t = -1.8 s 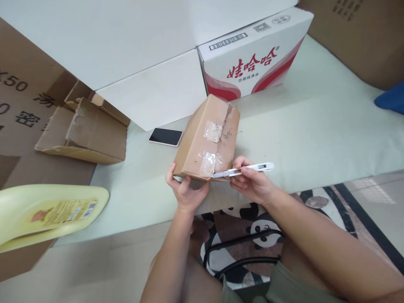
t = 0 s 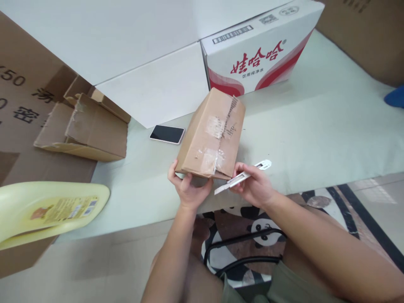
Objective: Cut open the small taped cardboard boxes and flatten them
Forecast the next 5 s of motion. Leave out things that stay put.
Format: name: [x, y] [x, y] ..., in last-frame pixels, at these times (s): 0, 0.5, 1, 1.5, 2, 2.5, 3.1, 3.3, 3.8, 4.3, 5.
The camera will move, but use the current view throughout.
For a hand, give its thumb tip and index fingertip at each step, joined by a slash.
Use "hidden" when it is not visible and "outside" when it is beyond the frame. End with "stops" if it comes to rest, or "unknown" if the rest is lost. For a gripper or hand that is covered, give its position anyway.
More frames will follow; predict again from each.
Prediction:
small taped cardboard box: [211, 135] [213, 135] [212, 135] [212, 135] [207, 133] [206, 133] [203, 131] stops
white utility knife: [244, 176] [247, 174] [247, 173] [246, 174] [243, 176] [240, 177] [232, 190] [229, 194] [230, 193] [229, 194] [226, 199]
left hand: [208, 176]/[193, 172] [207, 176]/[193, 172] [206, 176]/[192, 172] [208, 176]/[193, 172] [206, 175]/[184, 171] [206, 175]/[182, 171] [204, 175]/[178, 172] stops
right hand: [240, 165]/[235, 179] [244, 163]/[238, 177] [243, 163]/[238, 177] [242, 163]/[237, 178] [237, 167]/[231, 179] [232, 170]/[228, 183] [216, 194]/[216, 199] [215, 199]/[214, 202] [215, 198]/[215, 202] [214, 199]/[215, 202] [213, 206]/[213, 208]

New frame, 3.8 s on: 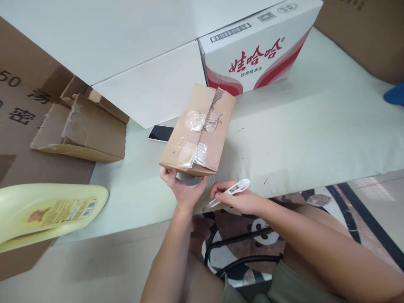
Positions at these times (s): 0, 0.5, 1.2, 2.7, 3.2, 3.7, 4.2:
white utility knife: [229, 193] [228, 194] [226, 199] [226, 201] stops
right hand: [214, 198]/[214, 202] [213, 199]/[214, 203] [212, 206]/[212, 208] [212, 208]/[212, 210] stops

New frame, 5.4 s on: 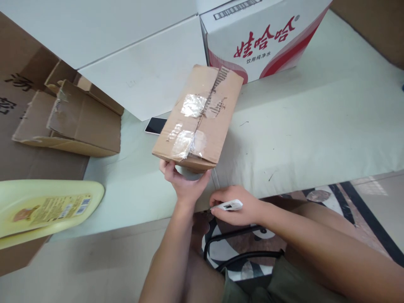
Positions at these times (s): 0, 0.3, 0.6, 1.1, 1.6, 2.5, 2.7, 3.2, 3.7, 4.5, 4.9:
small taped cardboard box: [199, 118] [199, 117] [201, 119] [200, 120] [199, 119] [195, 119] [195, 119] [196, 118] [196, 118] [200, 117] [209, 118]
left hand: [206, 170]/[173, 163] [207, 170]/[173, 163] [206, 171]/[174, 164] [206, 171]/[174, 164] [206, 172]/[174, 166] [205, 170]/[181, 169] [204, 170]/[180, 168] [205, 170]/[181, 169] [205, 170]/[181, 168] [209, 170]/[185, 168] [212, 171]/[189, 167]

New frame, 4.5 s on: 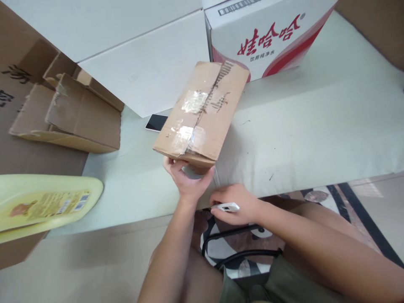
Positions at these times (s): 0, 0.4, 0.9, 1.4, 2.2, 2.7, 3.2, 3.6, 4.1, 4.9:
small taped cardboard box: [203, 114] [212, 116] [208, 115] [208, 115] [207, 115] [205, 114] stops

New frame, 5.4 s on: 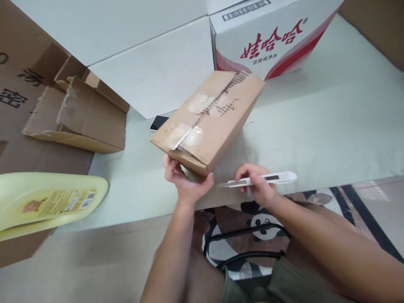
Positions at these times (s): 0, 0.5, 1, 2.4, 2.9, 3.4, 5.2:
small taped cardboard box: [208, 121] [226, 127] [227, 127] [224, 134] [223, 133] [222, 131] [223, 142]
white utility knife: [259, 180] [348, 156] [323, 163] [307, 157] [310, 179] [336, 182] [361, 144]
left hand: [211, 174]/[176, 164] [220, 177]/[187, 162] [219, 176]/[200, 172] [216, 179]/[196, 170] unknown
right hand: [247, 172]/[236, 183] [322, 140]/[311, 151] [268, 147]/[274, 155] [270, 137]/[280, 140] [258, 158]/[270, 163] [267, 161]/[280, 169] [292, 145]/[324, 123]

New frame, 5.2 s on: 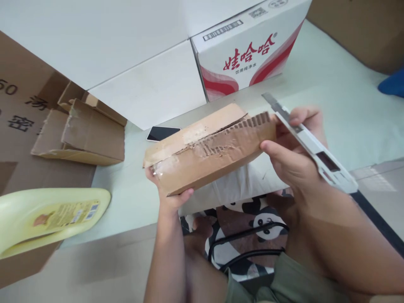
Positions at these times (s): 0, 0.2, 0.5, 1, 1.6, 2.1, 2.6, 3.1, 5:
small taped cardboard box: [210, 148] [209, 145] [201, 143] [204, 151] [224, 148] [190, 137] [167, 132] [199, 140] [200, 157]
white utility knife: [311, 143] [309, 147] [285, 158] [303, 166] [253, 208] [295, 169] [260, 156] [253, 159] hidden
left hand: [191, 190]/[156, 160] [190, 185]/[151, 159] [191, 175]/[160, 157] [185, 175]/[178, 177] [209, 181]/[201, 185] [157, 179]/[149, 175] [136, 166]/[147, 162] [183, 169]/[167, 155] unknown
right hand: [260, 147]/[286, 127] [257, 152]/[289, 133] [246, 160]/[268, 145] [238, 182]/[243, 162] [223, 199]/[213, 201] [271, 162]/[277, 148] [233, 158]/[242, 144] [227, 171]/[242, 149] [237, 157]/[235, 157]

